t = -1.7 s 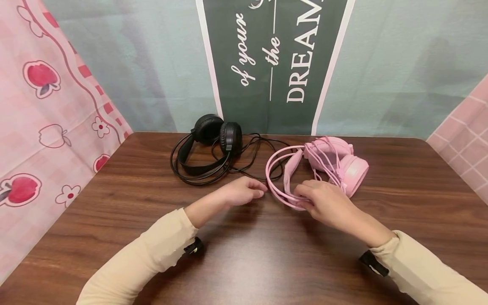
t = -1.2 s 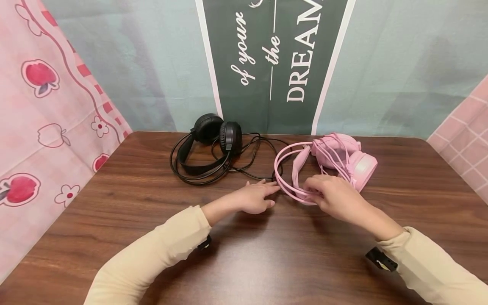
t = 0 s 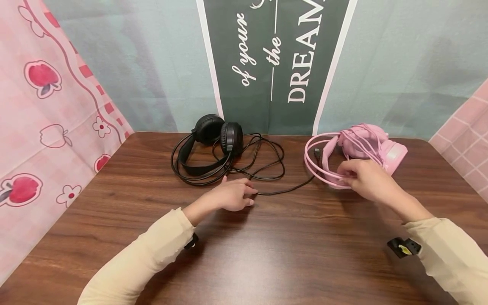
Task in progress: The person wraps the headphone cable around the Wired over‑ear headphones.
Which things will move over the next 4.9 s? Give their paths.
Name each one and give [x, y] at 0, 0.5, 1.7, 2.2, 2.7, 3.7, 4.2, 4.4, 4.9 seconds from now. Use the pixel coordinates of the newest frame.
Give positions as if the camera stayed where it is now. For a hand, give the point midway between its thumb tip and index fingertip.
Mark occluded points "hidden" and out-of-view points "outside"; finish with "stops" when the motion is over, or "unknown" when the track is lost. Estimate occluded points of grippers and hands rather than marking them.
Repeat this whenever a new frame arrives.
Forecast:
pink over-ear headphones: [356, 154] [373, 149] [381, 148] stops
black wired over-ear headphones: [209, 149] [209, 149] [209, 149] [209, 149] [209, 149] [208, 149] [212, 150] [217, 153] [241, 160]
left hand: [261, 198] [248, 198] [228, 163] [185, 149] [185, 160] [190, 165] [194, 170] [198, 172] [217, 176]
right hand: [350, 180] [364, 173] [340, 166] [306, 186] [306, 188] [308, 188] [310, 189] [310, 188] [319, 176]

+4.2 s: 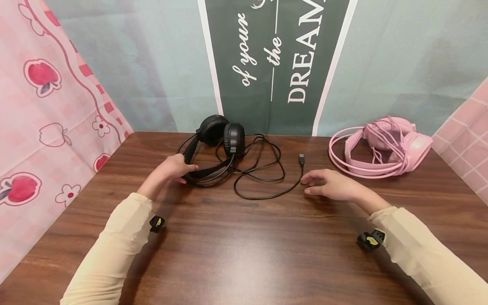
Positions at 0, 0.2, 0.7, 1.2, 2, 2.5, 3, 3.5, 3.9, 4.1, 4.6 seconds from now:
black wired over-ear headphones: [212, 150] [217, 152] [241, 159] [263, 169] [262, 169] [262, 169] [262, 169] [264, 167] stops
left hand: [194, 169] [198, 171] [217, 176] [233, 172] [232, 186] [233, 186] [231, 180] [233, 178] [234, 169] [236, 165] [236, 163]
right hand: [310, 189] [310, 188] [319, 176] [318, 161] [308, 157] [309, 156] [309, 158] [311, 165] [319, 166] [322, 162] [317, 159]

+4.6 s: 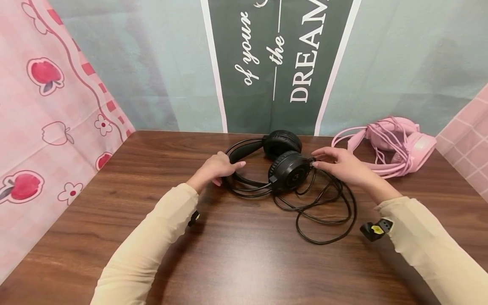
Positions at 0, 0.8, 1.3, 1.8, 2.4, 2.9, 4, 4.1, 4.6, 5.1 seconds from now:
black wired over-ear headphones: [268, 164] [269, 164] [269, 165] [267, 169] [265, 169] [261, 158] [261, 138] [262, 139] [253, 130] [245, 132]
left hand: [238, 163] [235, 166] [229, 157] [229, 160] [224, 159] [217, 149] [213, 146] [214, 147] [208, 144] [202, 142]
right hand: [319, 159] [318, 164] [320, 166] [321, 169] [329, 161] [338, 152] [344, 151] [343, 153] [357, 145] [368, 149]

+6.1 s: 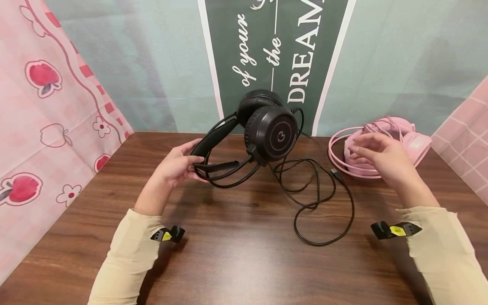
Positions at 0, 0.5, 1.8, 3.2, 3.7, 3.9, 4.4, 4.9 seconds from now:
black wired over-ear headphones: [248, 139] [262, 152] [254, 170] [233, 141] [221, 143] [219, 142] [220, 150] [231, 143]
left hand: [206, 149] [214, 147] [208, 158] [193, 156] [183, 157] [181, 156] [179, 155] [191, 156]
right hand: [357, 145] [319, 173] [326, 147] [361, 147] [341, 190] [341, 207] [351, 181] [332, 180]

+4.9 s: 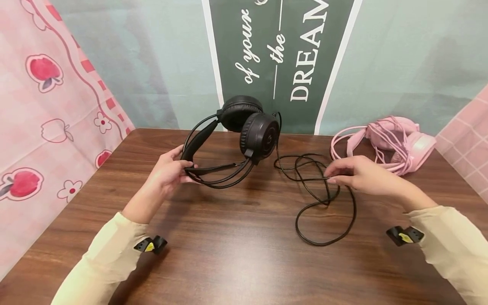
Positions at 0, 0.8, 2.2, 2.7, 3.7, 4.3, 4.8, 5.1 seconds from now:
black wired over-ear headphones: [233, 141] [251, 152] [257, 164] [258, 168] [246, 174] [255, 183] [263, 189] [268, 191]
left hand: [192, 154] [209, 153] [216, 158] [216, 159] [203, 159] [214, 162] [224, 163] [228, 162]
right hand: [335, 181] [306, 168] [296, 167] [303, 161] [345, 138] [325, 117] [311, 112] [306, 117]

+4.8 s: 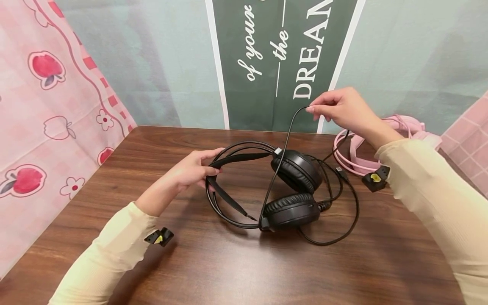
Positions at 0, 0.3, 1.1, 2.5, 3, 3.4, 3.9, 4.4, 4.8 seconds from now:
black wired over-ear headphones: [265, 187] [271, 190] [269, 177] [226, 122] [222, 123] [224, 122] [230, 128] [240, 135] [249, 141]
left hand: [226, 161] [230, 161] [225, 156] [189, 143] [188, 147] [192, 148] [196, 149] [204, 150] [209, 151]
right hand: [314, 110] [309, 115] [314, 134] [350, 149] [344, 156] [325, 168] [312, 172] [304, 164] [301, 157]

